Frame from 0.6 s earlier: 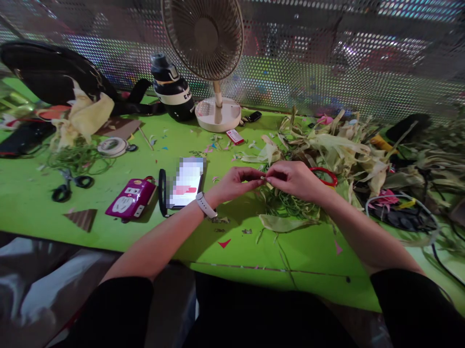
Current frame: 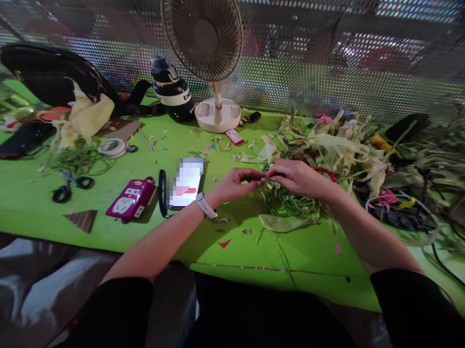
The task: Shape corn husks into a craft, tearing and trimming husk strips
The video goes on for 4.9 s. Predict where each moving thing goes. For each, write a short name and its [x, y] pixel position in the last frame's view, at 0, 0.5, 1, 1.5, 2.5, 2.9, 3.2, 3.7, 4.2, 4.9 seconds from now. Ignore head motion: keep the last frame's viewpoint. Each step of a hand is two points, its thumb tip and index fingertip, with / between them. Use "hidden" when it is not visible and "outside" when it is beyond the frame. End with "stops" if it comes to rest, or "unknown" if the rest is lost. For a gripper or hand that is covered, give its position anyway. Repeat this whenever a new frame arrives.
pale corn husk strip craft: [264, 179] [266, 179] [267, 177] [266, 181] [263, 179] [259, 184] [265, 183] [261, 180] [267, 183] [262, 170]
left hand: [264, 185]/[267, 179] [262, 184]/[267, 178] [261, 183]/[267, 176] [261, 185]/[263, 159] [264, 175]/[259, 184] [259, 166]/[252, 178] [258, 165]/[249, 179] [260, 167]/[253, 176] [263, 171]/[254, 179] [261, 172]/[261, 172]
right hand: [270, 178]/[267, 181] [272, 180]/[264, 174] [269, 182]/[262, 170] [265, 184]/[259, 178] [267, 184]/[258, 166] [265, 183]/[260, 177] [271, 179]/[267, 176] [266, 179]/[266, 177] [268, 176]/[268, 178] [264, 170]/[265, 168]

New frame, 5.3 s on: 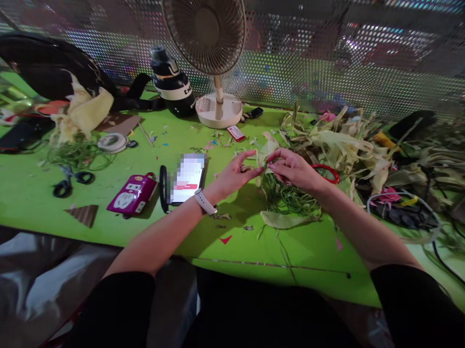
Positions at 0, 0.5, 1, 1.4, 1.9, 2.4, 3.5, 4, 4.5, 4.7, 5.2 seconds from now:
pale corn husk strip craft: [264, 167] [265, 178] [259, 166] [259, 165] [259, 164] [261, 165] [263, 171] [261, 174] [263, 177] [266, 178] [271, 180]
left hand: [264, 171]/[262, 156] [270, 186]/[268, 187] [261, 163]/[258, 167] [261, 160]/[258, 167] [257, 158]/[252, 165] [259, 161]/[259, 159] [262, 166]/[263, 169] [267, 178]/[263, 178] [273, 192]/[269, 192] [274, 191]/[269, 192] [270, 181]/[271, 186]
right hand: [265, 167]/[268, 164] [265, 166]/[267, 163] [264, 163]/[267, 168] [265, 169]/[270, 174] [262, 169]/[270, 175] [263, 172]/[270, 176] [269, 169]/[269, 172] [268, 170]/[270, 173] [259, 175]/[260, 176] [262, 169]/[263, 171] [266, 158]/[268, 168]

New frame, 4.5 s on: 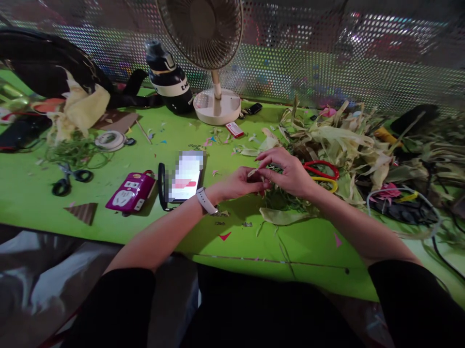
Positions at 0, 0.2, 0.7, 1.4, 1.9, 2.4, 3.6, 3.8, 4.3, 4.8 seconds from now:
pale corn husk strip craft: [262, 174] [265, 175] [270, 177] [262, 175] [261, 181] [265, 181] [266, 175] [264, 180] [254, 182] [266, 179]
left hand: [272, 189]/[268, 189] [273, 188]/[268, 189] [269, 177]/[270, 183] [270, 184]/[268, 188] [273, 188]/[270, 191] [277, 192]/[273, 196] [269, 179]/[268, 177] [274, 188]/[270, 185] [275, 193]/[271, 189] [272, 179]/[271, 181]
right hand: [258, 172]/[259, 172] [261, 166]/[262, 167] [265, 154]/[267, 164] [264, 167]/[271, 173] [254, 177]/[252, 170] [259, 165]/[260, 165] [266, 162]/[262, 162] [256, 175]/[252, 171] [251, 183]/[258, 184] [265, 169]/[274, 174]

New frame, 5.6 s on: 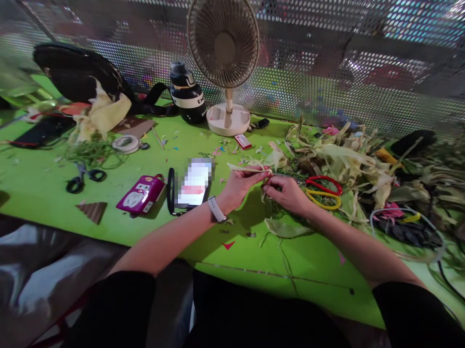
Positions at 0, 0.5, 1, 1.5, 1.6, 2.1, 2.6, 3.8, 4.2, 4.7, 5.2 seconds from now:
pale corn husk strip craft: [262, 174] [264, 175] [266, 177] [267, 178] [267, 178] [270, 183] [272, 182] [270, 174] [268, 171] [263, 173] [258, 168]
left hand: [271, 176]/[267, 171] [270, 175]/[266, 171] [271, 181]/[274, 176] [273, 181]/[272, 175] [274, 182]/[272, 178] [272, 186]/[276, 178] [273, 189]/[265, 176] [269, 180]/[267, 167] [268, 173]/[267, 175] [267, 171]/[264, 168] [264, 167]/[260, 164]
right hand: [264, 188]/[267, 195] [263, 196]/[271, 203] [273, 173]/[271, 175] [272, 175]/[273, 176] [271, 175]/[274, 177] [283, 165]/[277, 166] [280, 175]/[273, 174] [278, 163]/[278, 170] [279, 163]/[276, 166] [267, 171]/[267, 181] [260, 184]/[261, 177]

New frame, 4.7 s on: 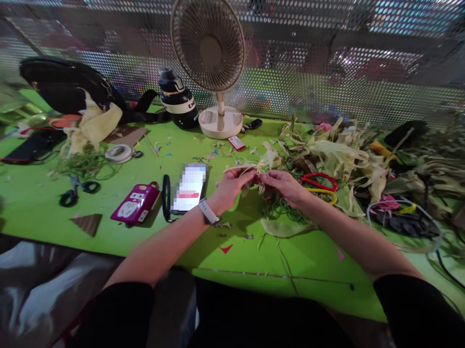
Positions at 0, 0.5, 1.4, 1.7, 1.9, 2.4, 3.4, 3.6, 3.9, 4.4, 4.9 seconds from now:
left hand: [261, 172]/[258, 169] [258, 168]/[254, 165] [261, 176]/[261, 174] [256, 170]/[258, 172] [251, 171]/[255, 176] [254, 174]/[249, 162] [258, 176]/[261, 168] [257, 179]/[263, 178] [255, 181]/[261, 177] [257, 183]/[258, 165] [255, 179]/[250, 174]
right hand: [261, 172]/[262, 182] [255, 186]/[256, 179] [263, 173]/[265, 175] [264, 172]/[266, 175] [264, 172]/[266, 175] [262, 174]/[264, 175] [263, 173]/[265, 174] [262, 174]/[264, 176] [260, 176]/[263, 178] [263, 184]/[261, 174] [264, 173]/[263, 174]

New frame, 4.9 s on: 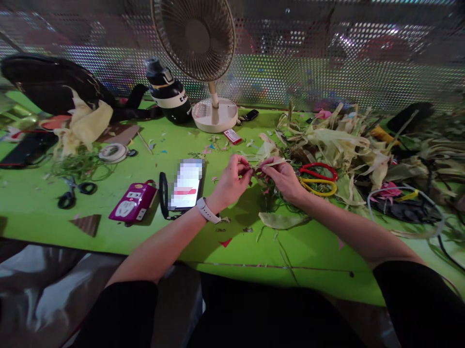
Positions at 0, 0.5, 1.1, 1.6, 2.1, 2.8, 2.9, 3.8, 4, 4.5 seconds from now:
pale corn husk strip craft: [260, 168] [263, 172] [261, 169] [259, 177] [264, 177] [259, 168] stops
left hand: [252, 172]/[246, 167] [253, 179]/[254, 175] [258, 176]/[262, 171] [257, 176]/[259, 176] [262, 177]/[261, 173] [260, 171]/[257, 168] [260, 171]/[258, 168] [264, 177]/[262, 174] stops
right hand: [261, 166]/[260, 167] [259, 172]/[257, 177] [258, 167]/[260, 168] [258, 168]/[260, 169] [265, 157]/[267, 157] [261, 165]/[266, 169] stops

